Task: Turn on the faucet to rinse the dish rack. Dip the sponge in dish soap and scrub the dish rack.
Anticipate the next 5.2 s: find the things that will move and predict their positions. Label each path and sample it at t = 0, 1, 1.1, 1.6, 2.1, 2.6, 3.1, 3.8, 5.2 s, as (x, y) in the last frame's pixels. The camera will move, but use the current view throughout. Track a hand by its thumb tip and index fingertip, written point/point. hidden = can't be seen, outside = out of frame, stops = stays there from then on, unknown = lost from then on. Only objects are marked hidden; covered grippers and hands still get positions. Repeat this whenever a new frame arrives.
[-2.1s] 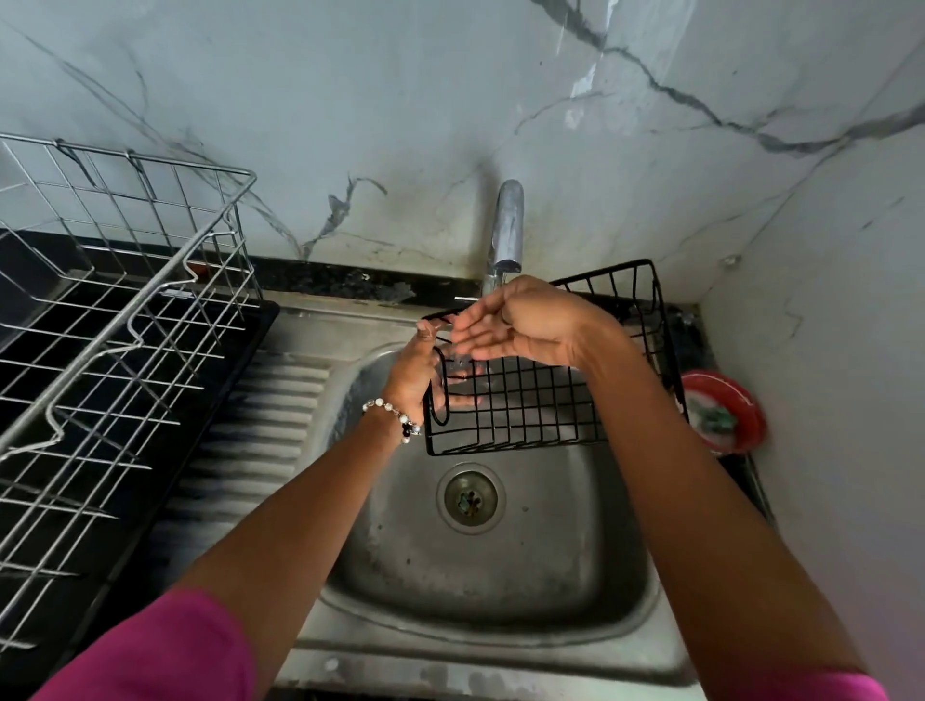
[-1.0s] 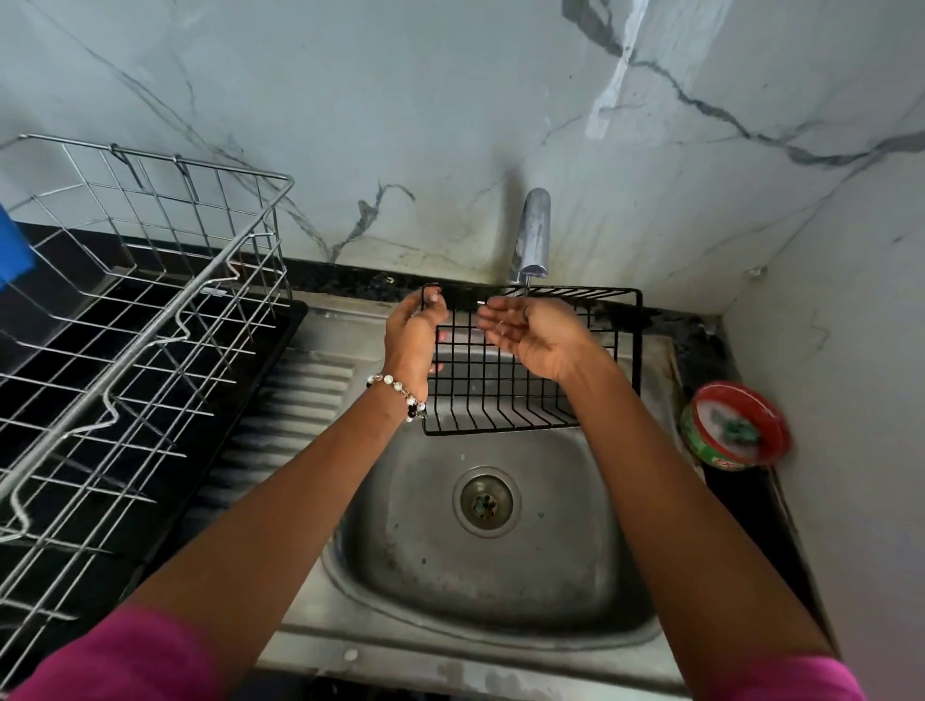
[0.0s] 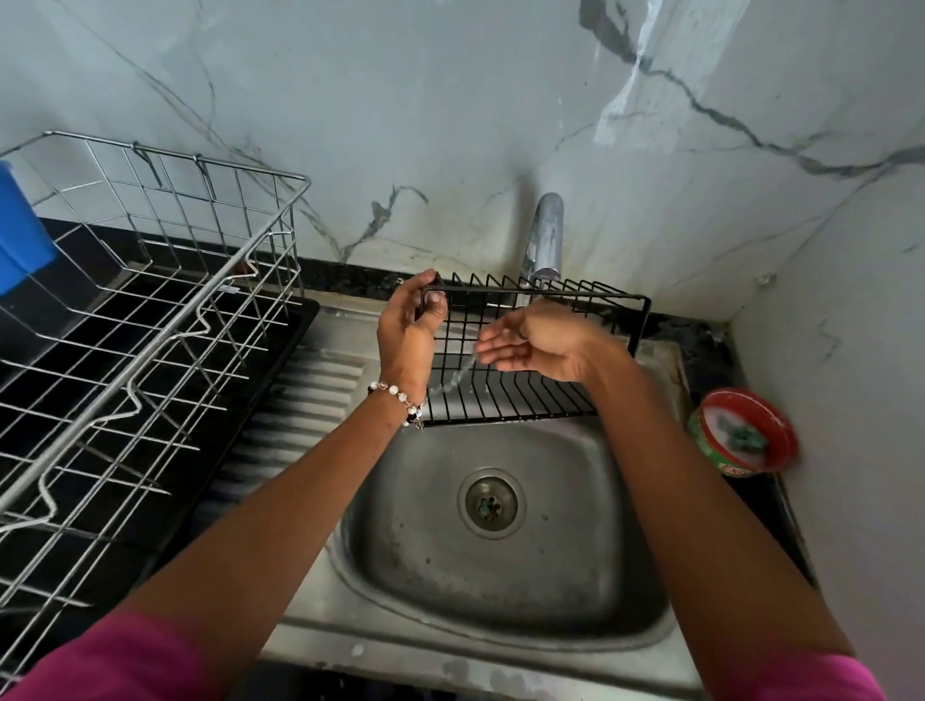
black wire basket: (526, 354) (487, 322) (476, 335) (479, 439) (457, 420) (458, 385) (437, 374) (428, 418) (498, 438)
chrome faucet handle: (505, 306) (505, 306) (505, 306) (505, 306) (505, 306) (505, 306) (505, 306) (513, 289) (524, 302)
left hand: (437, 316)/(435, 284) (432, 290)/(416, 247) (440, 277)/(433, 243) (471, 305)/(447, 324) (493, 287)/(458, 318) (455, 283)/(445, 283) (395, 299)/(396, 296) (383, 335)/(384, 346) (448, 357)/(445, 365)
right hand: (504, 340)/(481, 343) (519, 344)/(498, 348) (525, 337)/(496, 336) (514, 321)/(487, 315) (529, 326)/(505, 326) (530, 351)/(512, 349) (531, 323)/(514, 315) (487, 322)/(487, 298) (631, 445)/(615, 442)

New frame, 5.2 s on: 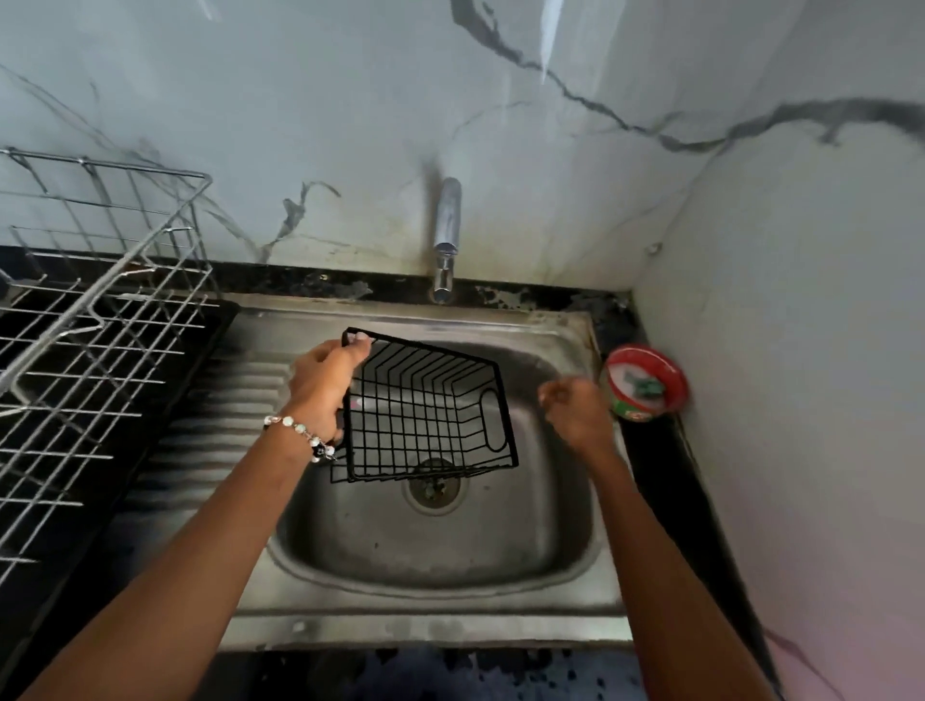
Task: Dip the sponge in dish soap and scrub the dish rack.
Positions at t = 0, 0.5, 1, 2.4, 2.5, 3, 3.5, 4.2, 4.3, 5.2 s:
black wire basket: (423, 411) (452, 405) (449, 401) (458, 400) (458, 400) (457, 408) (464, 403) (466, 385) (459, 387) (468, 385)
small green sponge: (646, 387) (644, 384) (626, 384) (666, 354) (663, 353) (497, 365) (362, 401) (415, 369) (372, 395) hidden
left hand: (366, 339)/(366, 348) (386, 330)/(385, 338) (383, 327)/(382, 339) (389, 321)/(389, 335) (388, 322)/(387, 334) (373, 328)/(393, 340) (360, 325)/(388, 342) (366, 307)/(393, 329) (362, 305)/(386, 327) (361, 317)/(389, 330)
right hand: (548, 404)/(533, 403) (636, 378)/(639, 373) (635, 373)/(625, 360) (652, 360)/(664, 348) (649, 361)/(658, 347) (492, 380)/(492, 357) (377, 420)/(364, 408) (404, 394)/(400, 393) (376, 406)/(380, 412) (356, 379)/(359, 387)

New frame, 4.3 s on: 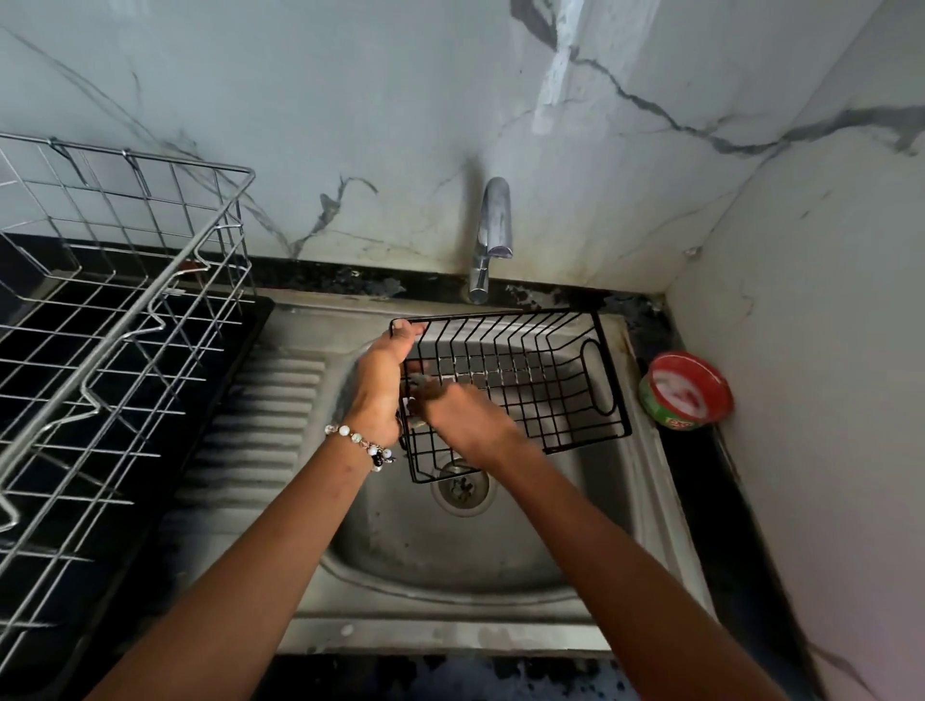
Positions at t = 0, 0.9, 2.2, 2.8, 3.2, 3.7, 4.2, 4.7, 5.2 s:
black wire basket: (509, 393) (518, 391) (504, 392) (503, 385) (505, 378) (497, 365) (502, 364) (486, 368) (508, 373)
small green sponge: (416, 397) hidden (545, 397) (450, 432) (518, 386) (480, 394) (485, 406) (489, 418) (462, 378)
left hand: (414, 308)/(433, 330) (411, 319)/(437, 333) (405, 320)/(427, 327) (402, 308)/(425, 325) (394, 309)/(425, 315) (384, 293)/(416, 302) (395, 294)/(418, 300) (376, 297)/(400, 301) (410, 311)/(424, 304)
right hand: (421, 409)/(423, 415) (403, 382)/(403, 389) (556, 391)/(546, 385) (462, 424)/(446, 421) (523, 379)/(526, 364) (466, 413)/(464, 397) (487, 395)/(481, 376) (503, 417)/(494, 414) (444, 411)/(434, 397)

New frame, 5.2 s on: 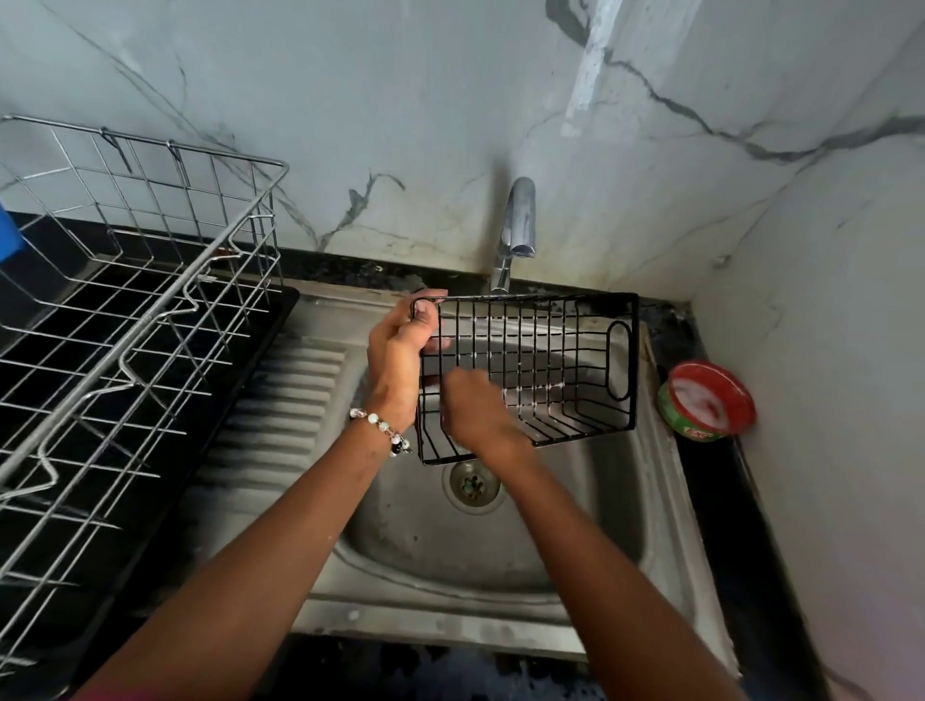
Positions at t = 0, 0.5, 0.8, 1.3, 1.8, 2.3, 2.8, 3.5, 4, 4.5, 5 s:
black wire basket: (525, 371) (527, 371) (520, 371) (526, 381) (530, 383) (523, 384) (504, 374) (531, 365) (534, 354) (532, 359) (523, 347)
small green sponge: (479, 375) (451, 331) (444, 435) (444, 437) (433, 368) (470, 376) (504, 384) (414, 345) (421, 398) (437, 435) (417, 417)
left hand: (431, 305)/(445, 300) (403, 295)/(437, 308) (402, 294)/(437, 309) (418, 293)/(451, 316) (421, 299)/(453, 318) (420, 305)/(450, 322) (399, 300)/(428, 315) (391, 312)/(434, 324) (384, 303)/(428, 313) (387, 301)/(429, 311) (384, 290)/(425, 300)
right hand: (460, 406)/(450, 392) (453, 328)/(450, 316) (441, 425)/(430, 429) (450, 443)/(432, 441) (444, 377)/(441, 368) (538, 364)/(530, 355) (517, 392)/(500, 376) (415, 345)/(414, 332) (423, 379)/(417, 370) (429, 430)/(421, 417) (427, 410)/(421, 406)

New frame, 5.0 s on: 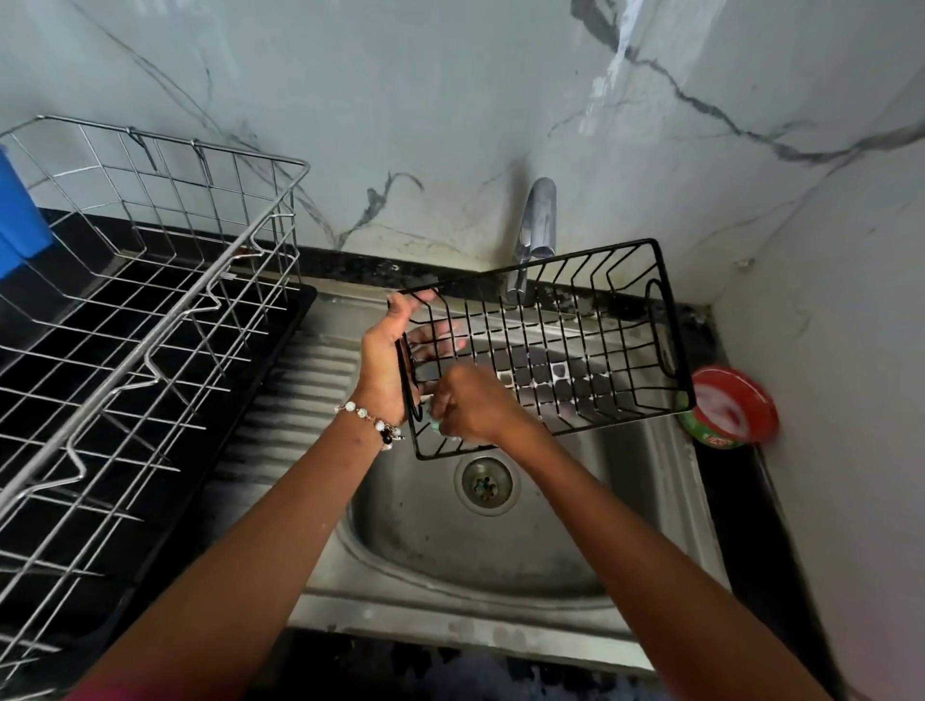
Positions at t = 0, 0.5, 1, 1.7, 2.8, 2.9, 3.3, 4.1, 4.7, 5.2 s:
black wire basket: (541, 350) (535, 371) (533, 366) (517, 359) (512, 364) (517, 364) (523, 362) (501, 364) (492, 370) (501, 383)
small green sponge: (432, 418) (445, 422) (434, 415) (423, 414) (519, 401) (540, 403) (460, 409) (477, 416) (565, 354) (591, 389)
left hand: (402, 291)/(443, 301) (434, 295)/(446, 292) (449, 301)/(459, 278) (451, 305)/(447, 269) (437, 306)/(436, 274) (447, 305)/(444, 271) (460, 307)/(457, 273) (440, 307)/(432, 275) (410, 266)/(428, 302) (345, 301)/(399, 325)
right hand: (442, 411)/(436, 407) (458, 429)/(446, 412) (441, 422)/(428, 403) (427, 412)/(417, 404) (526, 404)/(517, 393) (560, 400)/(549, 393) (458, 409)/(445, 393) (480, 412)/(468, 402) (584, 355)/(569, 342) (602, 395)/(594, 382)

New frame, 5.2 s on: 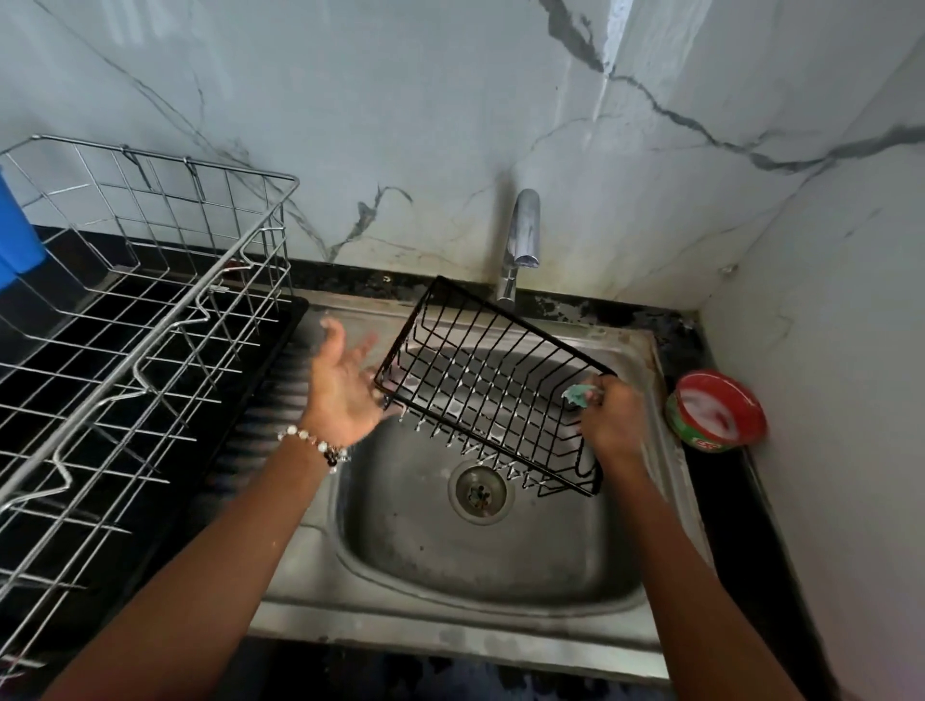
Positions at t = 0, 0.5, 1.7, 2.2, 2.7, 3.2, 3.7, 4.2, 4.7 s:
black wire basket: (491, 390) (479, 340) (442, 346) (434, 346) (434, 354) (428, 362) (440, 374) (440, 383) (451, 369)
small green sponge: (580, 395) (551, 399) (457, 423) (424, 475) (465, 402) (464, 377) (475, 393) (462, 400) (398, 449)
left hand: (334, 311)/(388, 335) (458, 352)/(421, 338) (396, 348)/(376, 321) (391, 349)/(372, 318) (397, 348)/(373, 327) (398, 328)/(361, 319) (399, 330)/(377, 320) (409, 378)/(365, 357) (392, 368)/(379, 328)
right hand: (590, 401)/(583, 387) (570, 415)/(564, 386) (471, 418)/(461, 406) (439, 473)/(418, 462) (482, 430)/(468, 414) (475, 377)/(467, 363) (494, 399)/(486, 388) (482, 415)/(475, 400) (420, 445)/(391, 443)

